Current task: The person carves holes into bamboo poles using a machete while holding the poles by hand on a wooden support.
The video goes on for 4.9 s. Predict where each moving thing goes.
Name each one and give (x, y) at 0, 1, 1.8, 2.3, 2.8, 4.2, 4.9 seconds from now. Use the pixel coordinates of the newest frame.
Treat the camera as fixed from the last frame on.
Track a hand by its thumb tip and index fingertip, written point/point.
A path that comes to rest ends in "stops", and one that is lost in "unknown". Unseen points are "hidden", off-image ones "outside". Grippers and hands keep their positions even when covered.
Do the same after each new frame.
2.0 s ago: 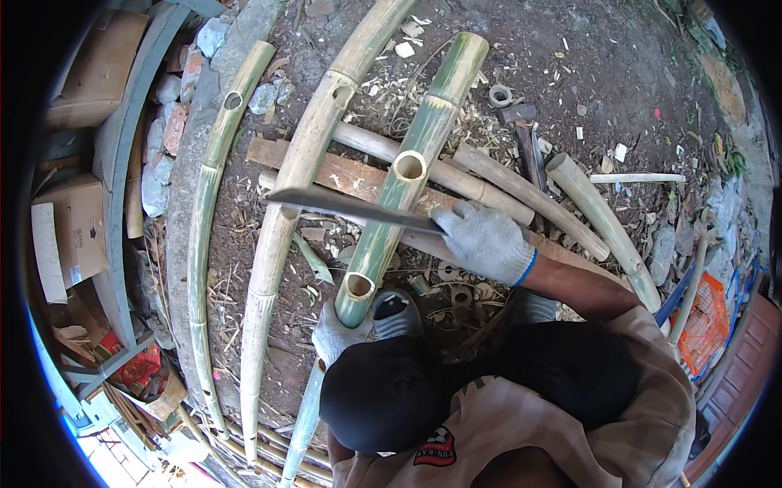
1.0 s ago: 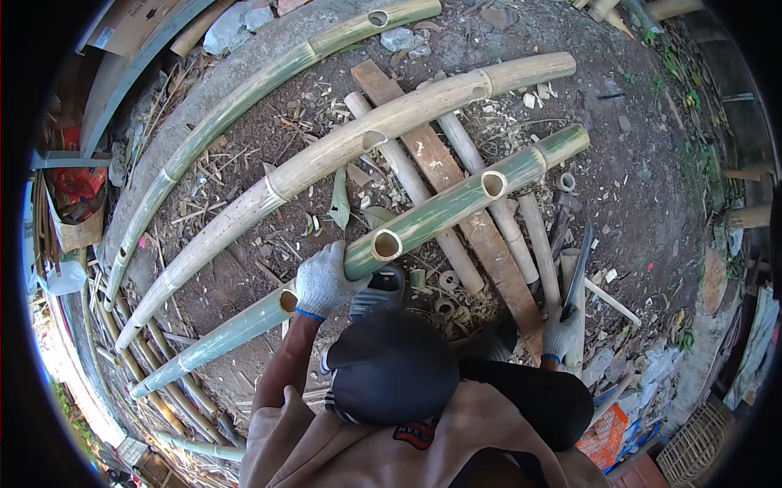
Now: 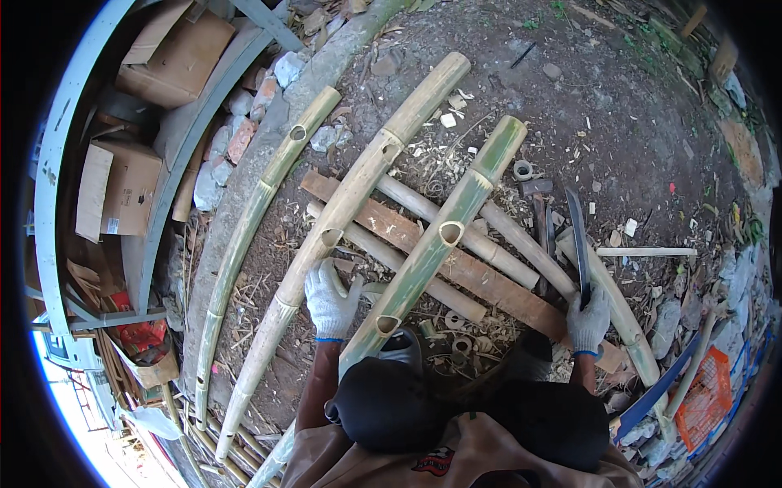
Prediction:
machete: (579, 248) (580, 245) (549, 278) stops
pale tan bamboo pole with holes: (321, 240) (333, 252) (330, 311) (319, 335) (352, 308) (347, 302) (383, 308)
left hand: (361, 279)/(331, 257) (345, 261)/(322, 245) (319, 314)/(292, 318) (275, 366)/(291, 351) (253, 418)/(269, 406) (306, 346)/(310, 323) (352, 333)/(365, 333)
right hand: (578, 293)/(589, 287) (582, 292)/(593, 288) (470, 194)/(453, 153) (459, 192)/(422, 155) (369, 280)/(342, 248) (398, 240)/(396, 235) (445, 174)/(498, 165)

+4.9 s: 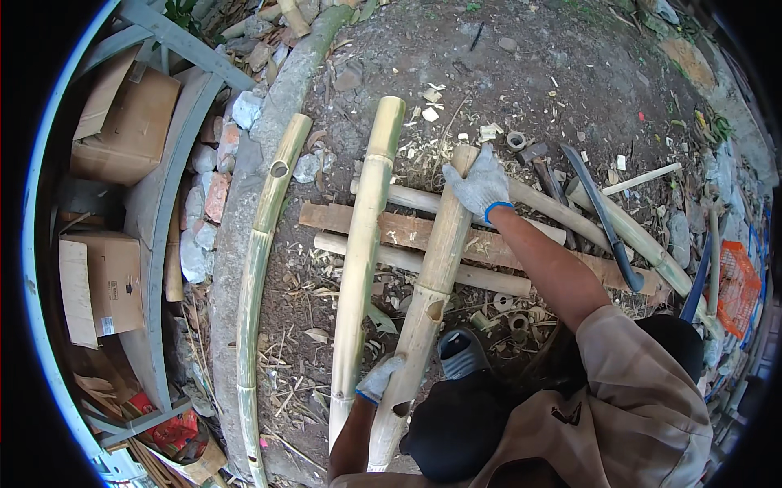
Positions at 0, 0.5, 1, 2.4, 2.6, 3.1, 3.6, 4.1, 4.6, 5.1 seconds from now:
machete: (602, 217) (602, 217) (602, 217) (476, 214) (455, 223) (452, 199) (448, 210) stops
pale tan bamboo pole with holes: (424, 317) (424, 318) (439, 308) (432, 324) (432, 327) (435, 335) (434, 339) stops
left hand: (401, 353)/(411, 349) (413, 346)/(394, 330) (456, 320)/(420, 299) (432, 343)/(428, 325) (432, 345)/(426, 326) (438, 356)/(427, 333) unknown
right hand: (448, 164)/(492, 143) (434, 164)/(475, 143) (526, 195)/(526, 157) (525, 221)/(524, 215) (499, 225)/(502, 219) (500, 211)/(507, 206) (495, 225)/(501, 221) stops

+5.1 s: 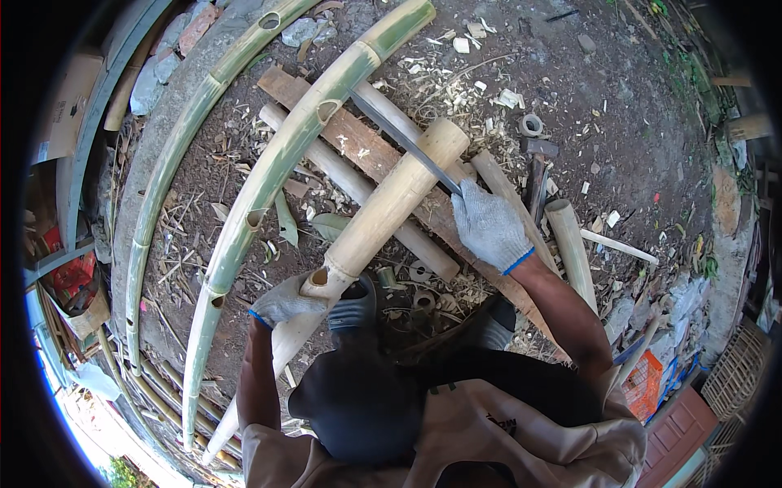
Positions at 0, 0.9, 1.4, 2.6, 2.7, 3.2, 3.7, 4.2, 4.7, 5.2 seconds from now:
machete: (413, 148) (422, 158) (419, 136) (514, 89) (425, 151) (480, 94) (432, 158) (414, 163) (406, 175) (396, 159)
pale tan bamboo pole with holes: (331, 274) (350, 288) (344, 275) (337, 272) (336, 272) (335, 273) (329, 271) (324, 266) (321, 268) (333, 268)
left hand: (329, 305)/(329, 271) (357, 318)/(334, 281) (352, 294)/(320, 263) (338, 304)/(301, 277) (337, 306)/(302, 278) (332, 303)/(303, 280) (332, 300)/(306, 278) (331, 299)/(301, 272) stops
right hand: (456, 196)/(465, 196) (466, 204)/(479, 196) (461, 180)/(471, 174) (487, 134)/(488, 141) (460, 167)/(469, 169) (480, 140)/(484, 151) (458, 214)/(456, 202) (453, 222)/(470, 217) (450, 227)/(468, 223) (441, 216)/(462, 204)

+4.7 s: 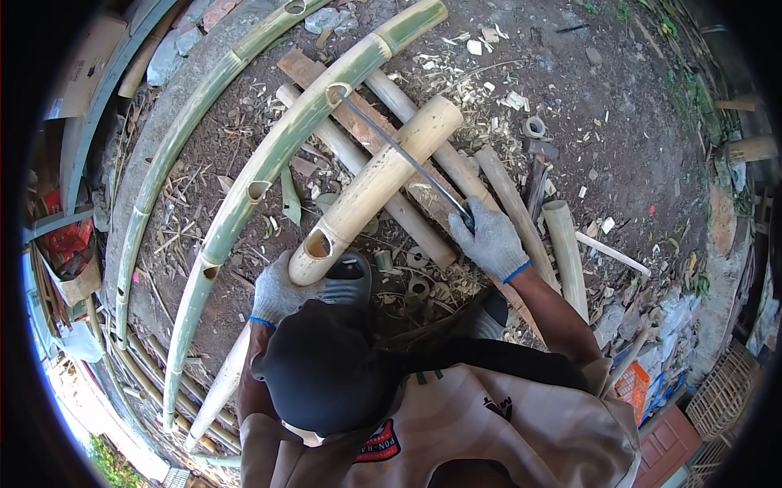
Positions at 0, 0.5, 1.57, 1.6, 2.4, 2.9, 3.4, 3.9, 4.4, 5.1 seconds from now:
machete: (413, 162) (405, 145) (388, 163) (378, 174) (369, 205) (453, 119) (501, 90) (432, 134) (491, 105) (482, 92)
right hand: (451, 216)/(468, 214) (444, 203)/(464, 194) (441, 225)/(457, 215) (438, 229)/(453, 217) (443, 231)/(461, 218) (480, 186)/(472, 174) (486, 144)/(488, 148) (470, 177)/(476, 176) (491, 143)/(493, 150) (493, 136)/(497, 141)

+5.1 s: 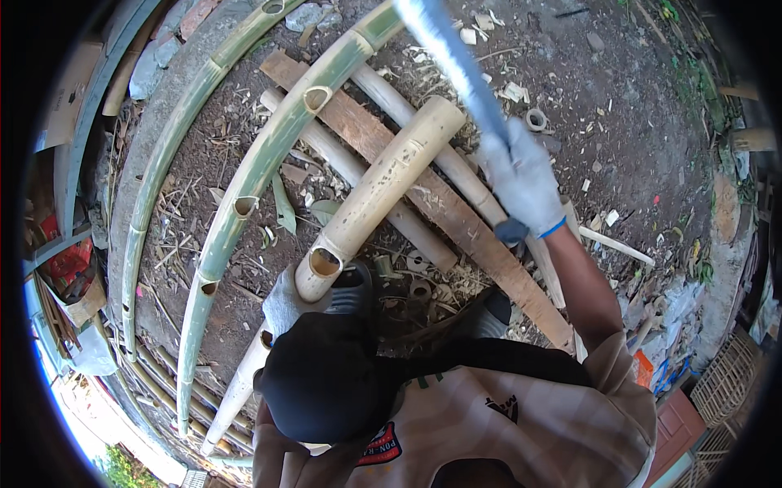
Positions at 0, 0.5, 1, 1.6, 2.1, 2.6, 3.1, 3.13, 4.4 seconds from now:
machete: (474, 88) (531, 79) (432, 145) (476, 95) (583, 71) (448, 154) (419, 152) (415, 156) (403, 151)
pale tan bamboo pole with holes: (325, 260) (323, 262) (329, 259) (334, 255) (331, 255) (337, 253) (332, 248) stops
left hand: (324, 290)/(296, 265) (324, 289)/(299, 265) (332, 288)/(298, 259) (333, 281)/(303, 256) (331, 283)/(302, 256) (333, 279)/(305, 257) (336, 280)/(303, 252) stops
right hand: (488, 135)/(493, 140) (488, 127)/(491, 135) (453, 178)/(450, 185) (495, 138)/(496, 139) (541, 94)/(530, 106) (452, 186)/(450, 198) (460, 199)/(477, 189) (459, 202)/(476, 192) (434, 216)/(450, 201)

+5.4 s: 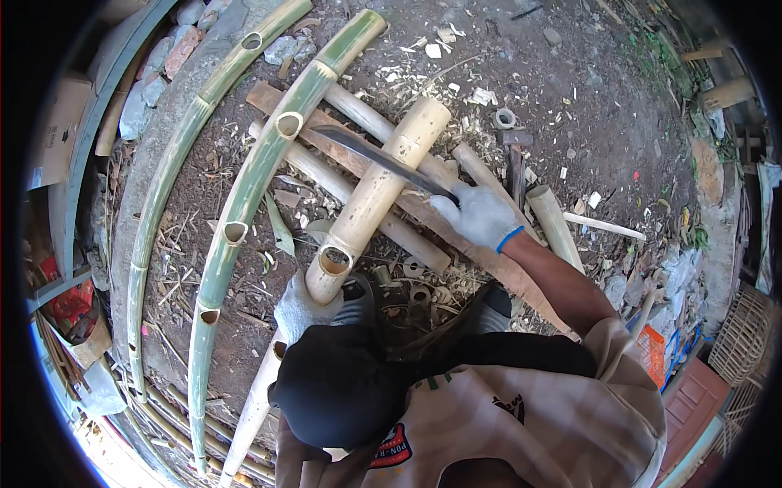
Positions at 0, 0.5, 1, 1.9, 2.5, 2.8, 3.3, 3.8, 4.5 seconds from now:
machete: (393, 165) (398, 160) (365, 180) (395, 154) (476, 86) (427, 139) (425, 139) (420, 141) (421, 143)
right hand: (422, 226)/(444, 209) (439, 197)/(458, 196) (424, 214)/(440, 197) (436, 188)/(456, 177) (501, 149)/(504, 153) (475, 156)/(471, 155) (455, 166)/(460, 174) (453, 166)/(453, 171) (452, 172)/(454, 170)

